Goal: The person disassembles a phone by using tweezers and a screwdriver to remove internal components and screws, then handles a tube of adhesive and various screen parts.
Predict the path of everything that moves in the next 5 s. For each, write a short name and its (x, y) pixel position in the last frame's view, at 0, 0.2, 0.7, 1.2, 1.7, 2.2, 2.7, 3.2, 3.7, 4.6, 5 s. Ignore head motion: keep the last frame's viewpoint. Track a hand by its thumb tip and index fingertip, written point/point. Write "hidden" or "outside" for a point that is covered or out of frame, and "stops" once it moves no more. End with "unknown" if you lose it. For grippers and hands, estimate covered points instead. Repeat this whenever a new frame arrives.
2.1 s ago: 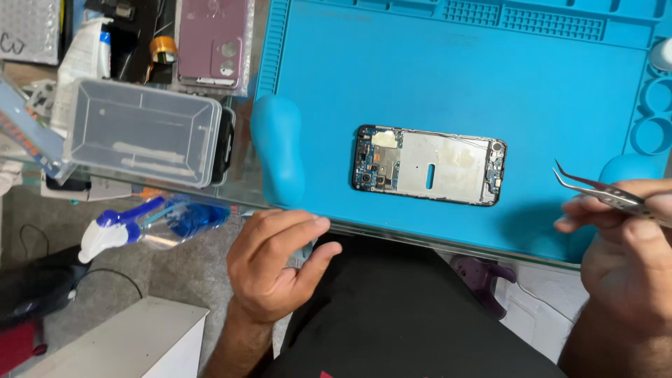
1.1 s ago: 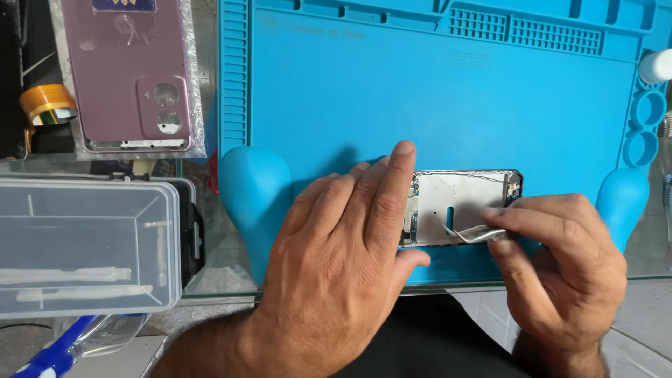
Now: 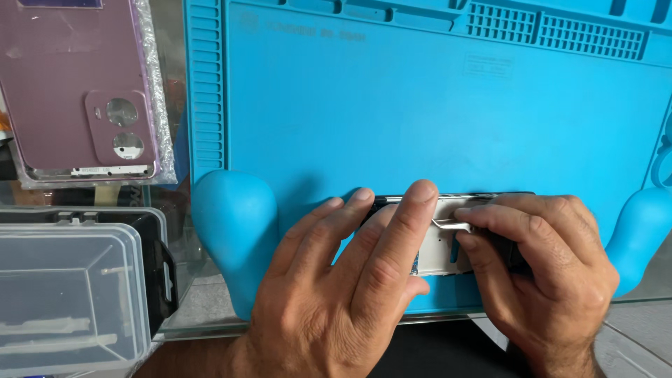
opened phone chassis: (441, 235) (441, 235) (443, 235) (442, 234) (442, 234) (456, 232) (458, 231) (455, 230) (467, 231) (535, 256) (568, 269)
curved metal tweezers: (467, 226) (466, 227) (467, 226) (474, 233) (660, 249) (575, 282) (571, 279) (571, 281) (608, 283) (577, 274) (579, 272)
left hand: (449, 272)/(418, 204) (447, 270)/(419, 201) (446, 276)/(416, 199) (435, 289)/(412, 192) (424, 287)/(404, 195) (440, 272)/(414, 184) (441, 274)/(413, 185) (432, 279)/(411, 187) (437, 290)/(436, 189) (512, 278)/(559, 202) (532, 267)/(580, 230)
right hand: (466, 225)/(471, 219) (466, 227)/(469, 220) (466, 222)/(468, 216) (470, 233)/(480, 225) (642, 246)/(658, 236) (565, 282)/(574, 281) (558, 279)/(567, 274) (560, 284)/(567, 274) (590, 288)/(601, 281) (562, 282)/(571, 269) (560, 278)/(574, 265)

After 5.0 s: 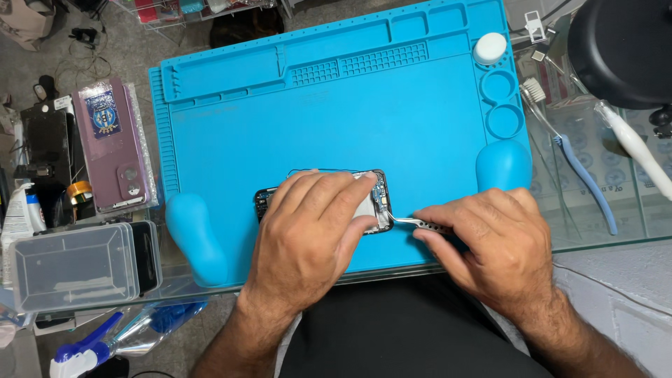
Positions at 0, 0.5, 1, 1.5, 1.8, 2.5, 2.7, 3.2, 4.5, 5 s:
opened phone chassis: (323, 204) (322, 205) (351, 216) (334, 210) stops
curved metal tweezers: (430, 226) (437, 227) (452, 212) (451, 214) (449, 214) (449, 216) (449, 217) (455, 218) stops
small circuit board with antenna cable: (380, 196) (379, 187) (374, 174) hidden hidden hidden hidden (332, 193) (181, 113) (166, 41)
left hand: (378, 225)/(372, 185) (377, 198)/(381, 201) (364, 199)/(398, 184) (370, 194)/(382, 195) (372, 198)/(375, 196) (363, 192)/(378, 191) (357, 191)/(375, 192) (332, 190)/(331, 197) (196, 122)/(177, 116) (180, 53)/(156, 39)
right hand: (418, 234)/(423, 220) (426, 234)/(430, 225) (440, 221)/(445, 209) (438, 224)/(443, 210) (438, 224)/(443, 212) (436, 227)/(441, 213) (437, 225)/(442, 214) (442, 227)/(447, 216) (445, 218)/(448, 209) (444, 220)/(447, 211)

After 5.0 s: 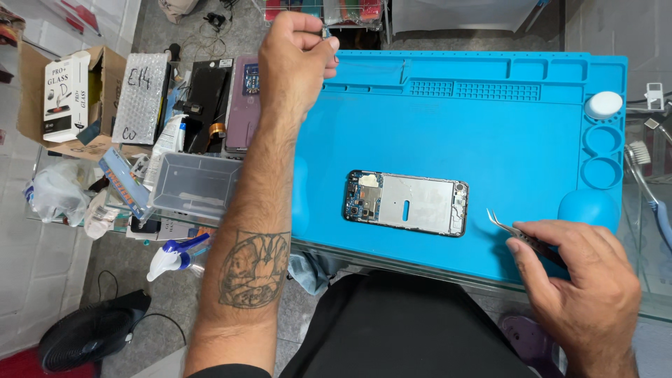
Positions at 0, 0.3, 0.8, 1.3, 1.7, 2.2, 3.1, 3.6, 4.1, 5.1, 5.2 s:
curved metal tweezers: (529, 240) (528, 240) (527, 241) (529, 240) (527, 236) (527, 239) (516, 185) (510, 185) (514, 186) (507, 181) (507, 181)
small circuit board with antenna cable: (327, 35) (327, 57) (325, 65) (326, 63) (332, 71) stops
left hand: (335, 45)/(321, 32) (337, 68)/(324, 59) (338, 73)/(343, 73) (335, 72)/(334, 67) (339, 42)/(334, 27) (358, 240)/(343, 163) (360, 238)/(341, 153) (360, 241)/(345, 157) (361, 236)/(347, 158) (360, 236)/(351, 165) (357, 232)/(345, 173)
right hand: (516, 243)/(521, 235) (516, 243)/(521, 235) (515, 245)/(520, 237) (516, 243)/(522, 236) (516, 242)/(524, 234) (526, 249)/(532, 234) (518, 198)/(519, 174) (511, 194)/(509, 173) (512, 195)/(513, 173) (648, 289)/(647, 282) outside

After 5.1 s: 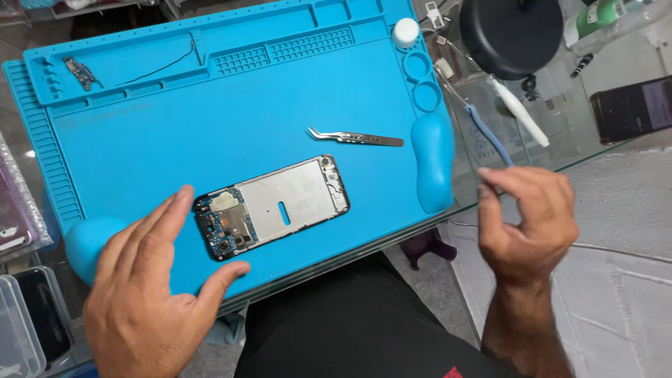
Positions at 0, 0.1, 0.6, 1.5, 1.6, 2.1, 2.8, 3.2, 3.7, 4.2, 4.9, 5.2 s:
black and silver screwdriver handle: (583, 64) (583, 64) (583, 64) (583, 64) (585, 62) (631, 179) (392, 358) (390, 345) (388, 330) (475, 273) (612, 181) (564, 212)
small metal screwdriver bit: hidden hidden (584, 83) (584, 83) (576, 90) (629, 205) hidden hidden (347, 338) hidden hidden hidden
left hand: (244, 270)/(186, 198) (238, 269)/(182, 214) (301, 305)/(295, 300) (338, 324)/(342, 302) (343, 331)/(346, 306) (384, 356)/(385, 343) (382, 377)/(379, 375) outside/(339, 369) (359, 352)/(350, 337) (386, 297)/(381, 292) (453, 287)/(451, 262) (459, 242)/(451, 220)
right hand: (489, 185)/(487, 181) (549, 170)/(548, 162) (560, 173)/(561, 166) (601, 60)/(597, 35) (587, 60)/(586, 39) (592, 189)/(596, 161) outside/(367, 353) (344, 375)/(336, 369) (392, 342)/(386, 341) (542, 232)/(524, 224) (600, 198)/(551, 208) (553, 226)/(511, 232)

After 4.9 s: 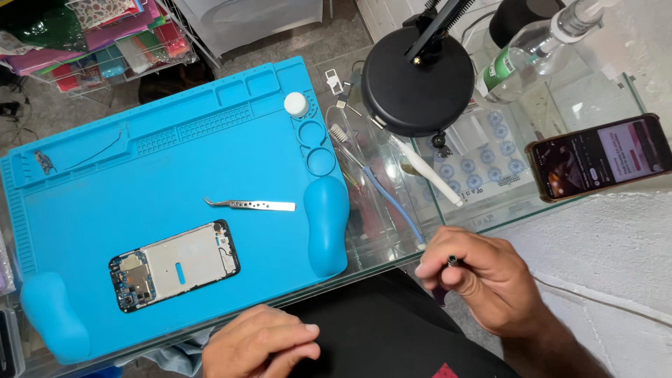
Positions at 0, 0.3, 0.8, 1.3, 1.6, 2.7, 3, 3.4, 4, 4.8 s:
black and silver screwdriver handle: (454, 262) (419, 286) (402, 300) (371, 317) (370, 318) (344, 278) (350, 272) (355, 275) (357, 271) (362, 271)
small metal screwdriver bit: hidden hidden (318, 313) (302, 307) (301, 316) (260, 129) (251, 86) (172, 98) (169, 117) (173, 127)
left hand: (323, 357)/(320, 331) (313, 314)/(300, 292) (314, 327)/(310, 308) (303, 315)/(310, 315) (302, 320)/(313, 318) (144, 147)/(147, 139) (255, 94)/(248, 92) (173, 106)/(167, 104) (181, 130)/(166, 127) (179, 140)/(156, 139)
right hand: (449, 279)/(421, 280) (412, 303)/(393, 301) (401, 318)/(378, 314) (365, 335)/(348, 333) (364, 336)/(347, 332) (338, 297)/(313, 282) (340, 287)/(323, 279) (345, 287)/(325, 283) (348, 283)/(331, 283) (351, 284)/(337, 286)

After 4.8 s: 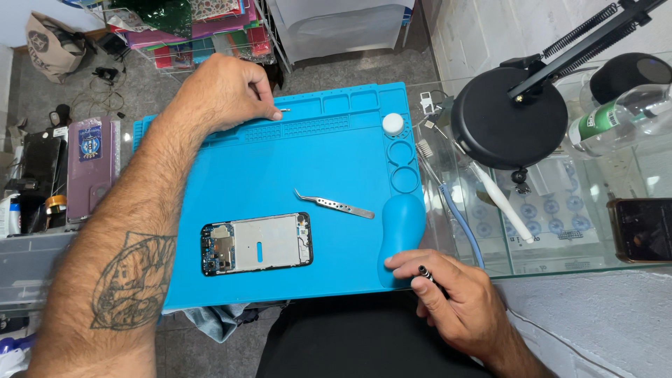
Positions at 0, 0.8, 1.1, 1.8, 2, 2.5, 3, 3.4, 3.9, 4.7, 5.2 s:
black and silver screwdriver handle: (429, 276) (433, 281) (432, 281) (432, 281) (432, 282) (474, 300) (484, 286) (507, 302) (520, 299) (516, 307) (513, 306)
thin metal screwdriver bit: hidden (443, 136) (443, 136) (443, 139) (443, 139) (439, 195) (433, 270) (451, 293) (461, 291) (460, 301) (458, 300)
left hand: (283, 123)/(267, 118) (430, 133)/(436, 103) (430, 139)/(436, 112) (425, 143)/(445, 121) (427, 143)/(445, 119) (430, 174)/(446, 140) (407, 260)/(427, 246) (422, 132)/(415, 132) (414, 123)/(411, 122) (424, 130)/(431, 85) (439, 98)/(436, 87)
right hand: (421, 283)/(401, 284) (419, 284)/(401, 282) (420, 283)/(398, 280) (419, 284)/(399, 282) (419, 284)/(399, 280) (439, 304)/(428, 299) (444, 276)/(455, 277) (464, 299)/(468, 294) (477, 295)/(478, 296) (473, 306)/(476, 303) (472, 305)/(474, 302)

